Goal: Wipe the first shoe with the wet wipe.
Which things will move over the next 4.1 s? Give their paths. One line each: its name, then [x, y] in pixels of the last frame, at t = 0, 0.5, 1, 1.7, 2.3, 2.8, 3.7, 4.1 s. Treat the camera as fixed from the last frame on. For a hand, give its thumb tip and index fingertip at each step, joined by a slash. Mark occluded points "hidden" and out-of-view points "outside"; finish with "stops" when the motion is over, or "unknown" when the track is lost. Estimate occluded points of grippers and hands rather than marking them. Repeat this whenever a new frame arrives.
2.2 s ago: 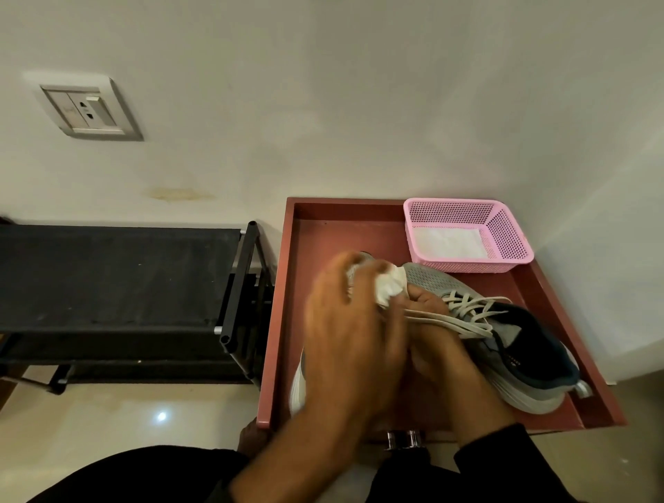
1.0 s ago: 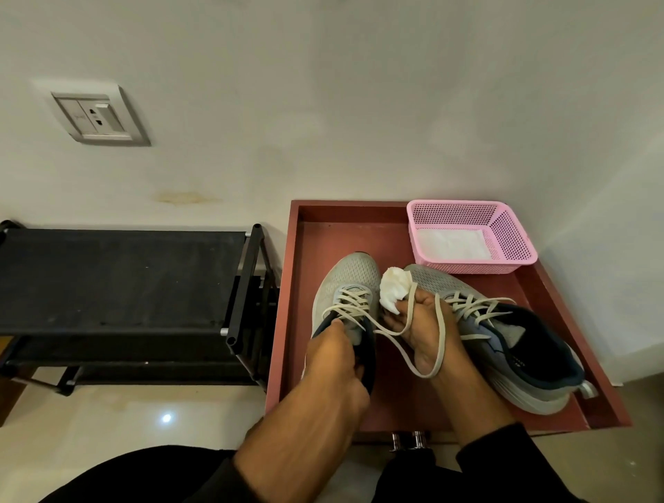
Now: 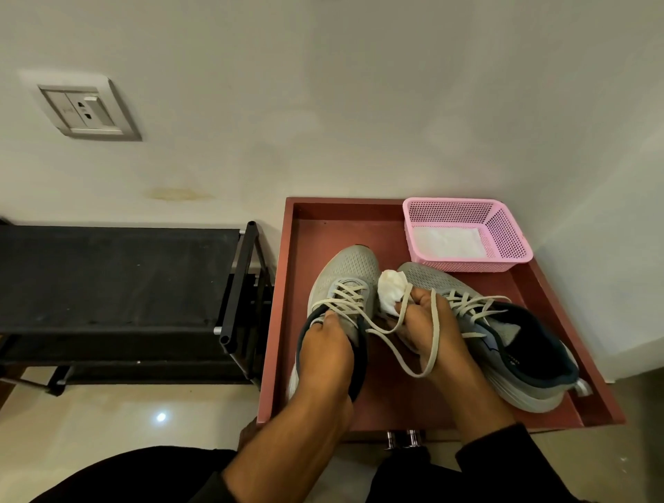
grey sneaker: [338, 311] [343, 279] [350, 287] [356, 295] [355, 301] [364, 312] [339, 321] [337, 336]
white wet wipe: [392, 290] [402, 348] [399, 314] [437, 342] [426, 335] [486, 333] [453, 271] [439, 295]
left hand: [333, 316]/[350, 318] [327, 270]/[342, 276] [335, 283]/[355, 296] [354, 298]/[367, 313] [342, 276]/[363, 292] [348, 285]/[362, 291] [370, 328]/[380, 352] [372, 345]/[369, 337]
right hand: [381, 286]/[377, 296] [390, 331]/[402, 364] [406, 301]/[389, 310] [453, 321]/[444, 346] [423, 311]/[442, 341] [494, 327]/[500, 324] [469, 287]/[467, 254] [451, 310]/[448, 283]

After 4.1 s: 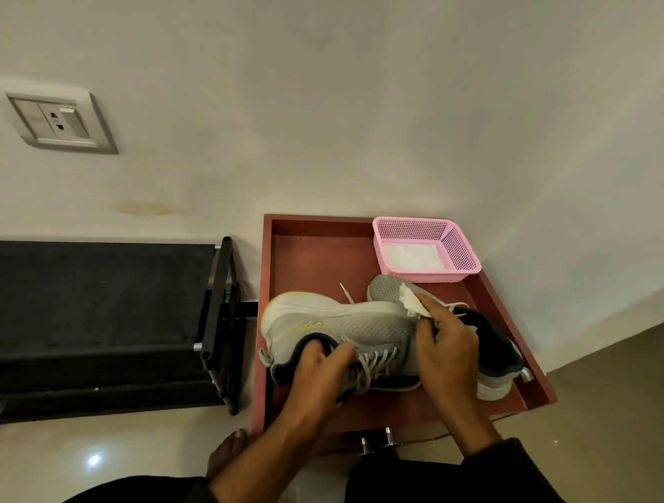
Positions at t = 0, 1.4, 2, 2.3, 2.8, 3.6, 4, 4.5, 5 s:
grey sneaker: [342, 336] [325, 334] [327, 334] [328, 337] [327, 335] [327, 324] [327, 325] [315, 324] [306, 323]
white wet wipe: [413, 302] [335, 311] [349, 301] [284, 321] [321, 320] [281, 363] [306, 342] [330, 325] [335, 312]
left hand: [360, 348]/[356, 341] [350, 359]/[359, 377] [368, 364]/[363, 383] [332, 371]/[353, 367] [337, 378]/[352, 371] [345, 376]/[340, 344] [334, 389]/[332, 385] [350, 338]/[346, 361] [336, 333]/[323, 350]
right hand: [423, 315]/[420, 291] [363, 320]/[333, 290] [371, 318]/[346, 281] [325, 322]/[295, 292] [348, 329]/[319, 303] [326, 360]/[287, 331] [341, 347]/[309, 315] [361, 332]/[338, 303] [362, 322]/[340, 297]

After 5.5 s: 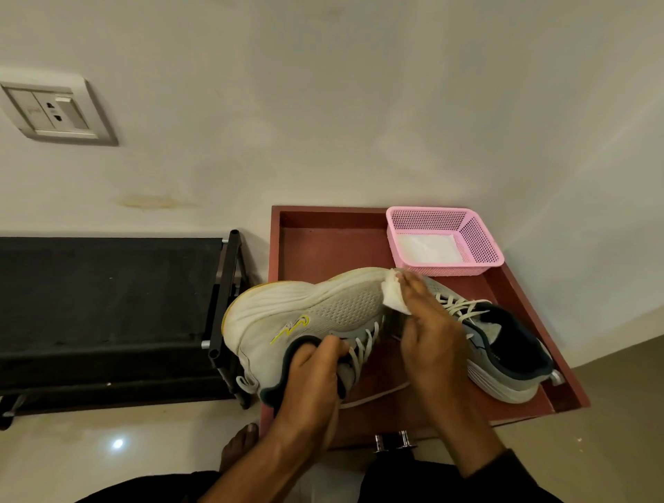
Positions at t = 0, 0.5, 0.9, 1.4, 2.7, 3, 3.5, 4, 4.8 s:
grey sneaker: [316, 327] [323, 322] [324, 322] [320, 321] [325, 325] [324, 325] [315, 311] [321, 312] [311, 310]
white wet wipe: [394, 291] [354, 305] [372, 290] [384, 287] [416, 280] [359, 288] [319, 312] [329, 312] [344, 314]
left hand: [354, 337]/[345, 351] [354, 336]/[364, 334] [350, 338]/[351, 323] [338, 344]/[350, 322] [343, 350]/[356, 333] [341, 346]/[349, 322] [330, 326]/[354, 306] [341, 331]/[368, 320] [338, 306]/[370, 308]
right hand: [404, 309]/[393, 276] [385, 313]/[364, 283] [397, 308]/[383, 271] [416, 301]/[410, 266] [433, 298]/[430, 265] [392, 299]/[377, 273] [351, 324]/[326, 303] [372, 313]/[353, 290] [382, 327]/[361, 290]

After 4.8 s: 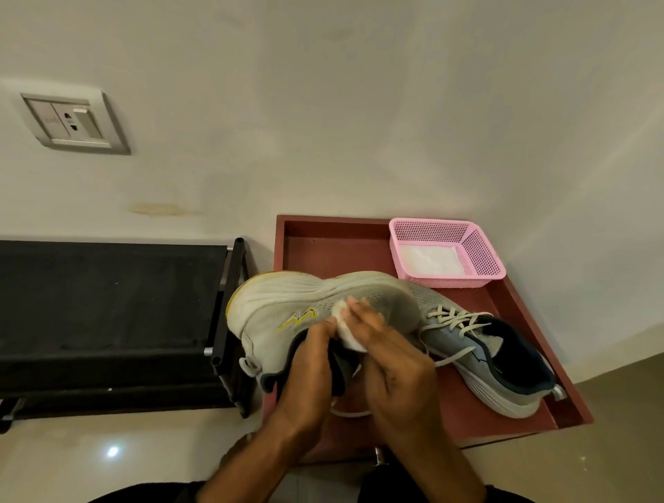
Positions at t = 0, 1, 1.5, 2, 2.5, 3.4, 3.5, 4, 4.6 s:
grey sneaker: [314, 319] [300, 291] [323, 286] [360, 304] [383, 314] [362, 324] [360, 325] [361, 333] [373, 327]
white wet wipe: [347, 324] [366, 312] [381, 311] [398, 297] [394, 351] [391, 346] [394, 346] [433, 326] [419, 353]
left hand: [341, 316]/[373, 319] [342, 299]/[348, 317] [363, 313]/[362, 307] [395, 348]/[399, 283] [405, 358]/[412, 316] [407, 382]/[409, 345] [408, 385]/[413, 345] [421, 401]/[420, 374] [413, 375]/[417, 337]
right hand: [384, 338]/[364, 300] [374, 328]/[368, 291] [374, 322]/[376, 289] [401, 315]/[415, 276] [408, 350]/[415, 309] [398, 361]/[388, 325] [413, 352]/[397, 320] [436, 338]/[423, 317] [432, 362]/[439, 326]

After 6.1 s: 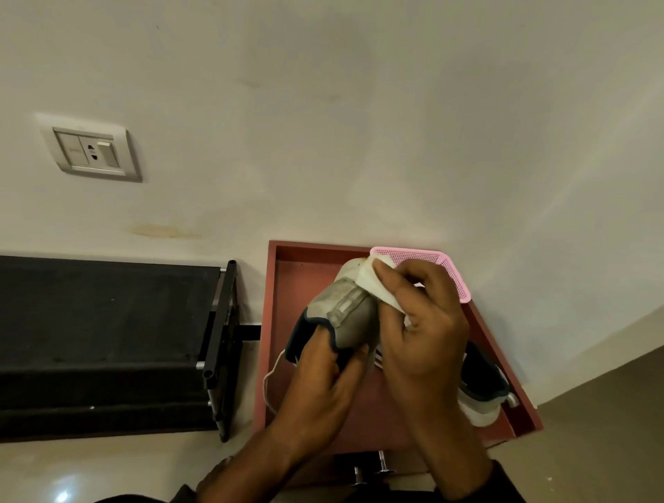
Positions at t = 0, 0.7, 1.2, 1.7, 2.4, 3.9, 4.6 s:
grey sneaker: [340, 313] [335, 316] [337, 321] [346, 321] [323, 309] [343, 341] [359, 330]
white wet wipe: [379, 280] [346, 273] [351, 270] [395, 305] [359, 326] [332, 419] [362, 397]
left hand: [364, 343]/[359, 296] [361, 339]/[361, 300] [364, 344]/[359, 303] [372, 353]/[362, 307] [335, 320]/[332, 292] [292, 312]/[304, 304] [332, 320]/[343, 320]
right hand: [385, 288]/[387, 261] [355, 268]/[340, 263] [370, 267]/[347, 255] [402, 319]/[402, 293] [362, 341]/[359, 309] [340, 416]/[320, 401] [365, 382]/[354, 384]

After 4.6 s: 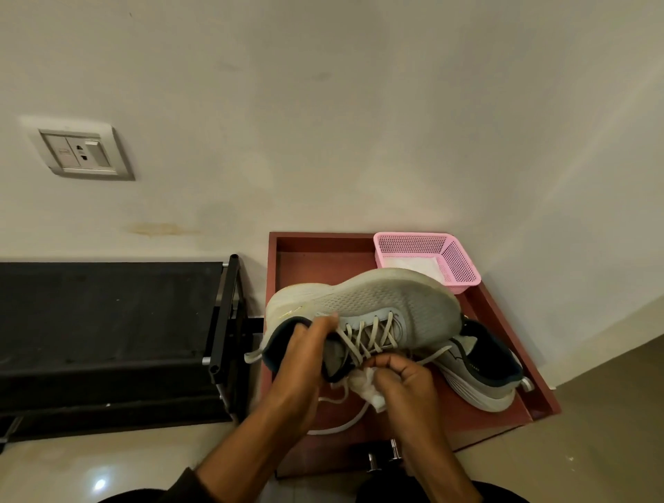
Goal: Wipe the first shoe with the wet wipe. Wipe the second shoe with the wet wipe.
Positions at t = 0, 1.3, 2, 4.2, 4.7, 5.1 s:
grey sneaker: [360, 319] [330, 360] [315, 334] [315, 319] stops
grey sneaker: [472, 358] [472, 358] [472, 358] [430, 366] [400, 384] [396, 384]
white wet wipe: [366, 388] [375, 384] [345, 394] [487, 418] [447, 404] [405, 371]
left hand: [331, 311]/[343, 310] [312, 356]/[321, 354] [309, 357]/[295, 311] [467, 378]/[458, 393] [413, 382]/[412, 386] [386, 350]/[386, 330]
right hand: [369, 372]/[358, 375] [374, 373]/[360, 359] [345, 377]/[320, 343] [482, 400]/[462, 398] [457, 386]/[429, 368] [404, 357]/[380, 344]

